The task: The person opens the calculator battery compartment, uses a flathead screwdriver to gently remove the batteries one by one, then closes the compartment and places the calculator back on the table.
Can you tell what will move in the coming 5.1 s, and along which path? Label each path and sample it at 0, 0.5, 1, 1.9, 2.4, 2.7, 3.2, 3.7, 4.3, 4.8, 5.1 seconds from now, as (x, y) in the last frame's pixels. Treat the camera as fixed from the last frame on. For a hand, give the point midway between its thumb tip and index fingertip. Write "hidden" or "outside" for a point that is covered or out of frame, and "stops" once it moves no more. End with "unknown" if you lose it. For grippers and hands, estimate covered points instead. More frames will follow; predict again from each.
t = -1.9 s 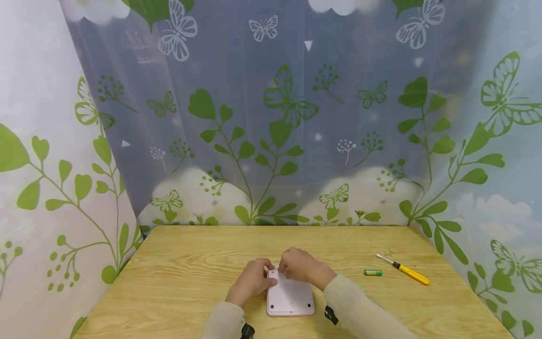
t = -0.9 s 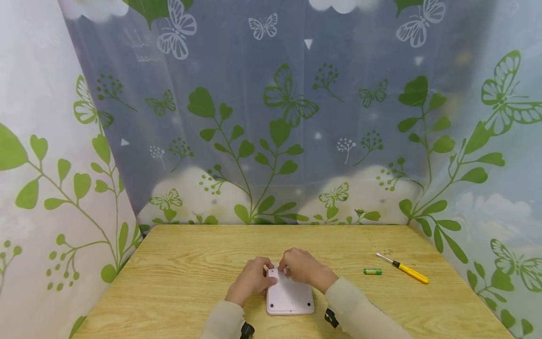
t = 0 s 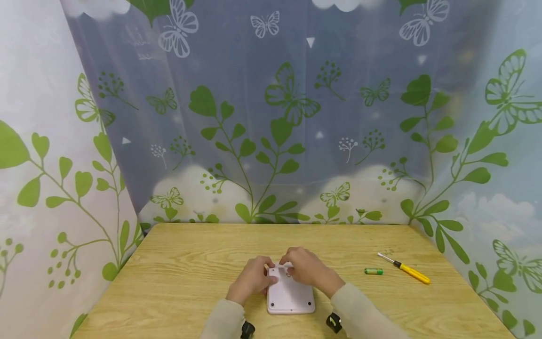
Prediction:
left hand: (276, 269) (276, 270) (276, 269) (276, 269) (276, 269) (276, 268) (273, 265) (271, 277) stops
right hand: (284, 263) (293, 258) (298, 262) (301, 266) stops

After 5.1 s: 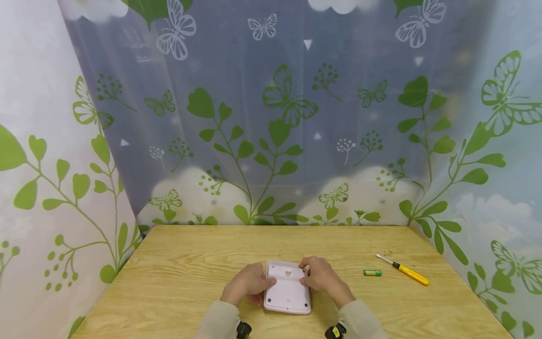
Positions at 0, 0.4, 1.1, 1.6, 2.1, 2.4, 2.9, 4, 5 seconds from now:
pink calculator: (287, 288) (287, 284) (285, 279) (284, 277) (283, 274) (283, 272) (282, 266) (291, 270) (295, 270)
pink battery cover: (288, 271) (290, 268) (291, 264) (291, 263) (291, 261) (291, 259) (293, 257) hidden hidden
left hand: (271, 280) (273, 278) (273, 267) (271, 268) (272, 263) (272, 259) (275, 253) (287, 262) (295, 273)
right hand: (299, 270) (300, 269) (300, 267) (300, 267) (300, 267) (299, 269) (297, 267) (300, 240) (304, 246)

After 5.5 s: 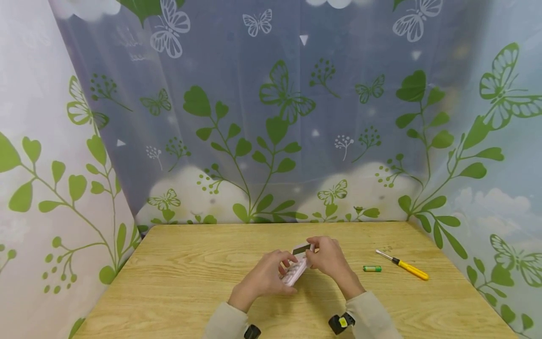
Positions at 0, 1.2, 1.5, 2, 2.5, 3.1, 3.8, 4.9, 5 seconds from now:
pink calculator: (296, 267) (291, 271) (290, 273) (287, 274) (286, 274) (288, 274) (288, 272) stops
left hand: (296, 272) (274, 253) (270, 257) (267, 258) (267, 261) (267, 261) (267, 259) (264, 251) (265, 251)

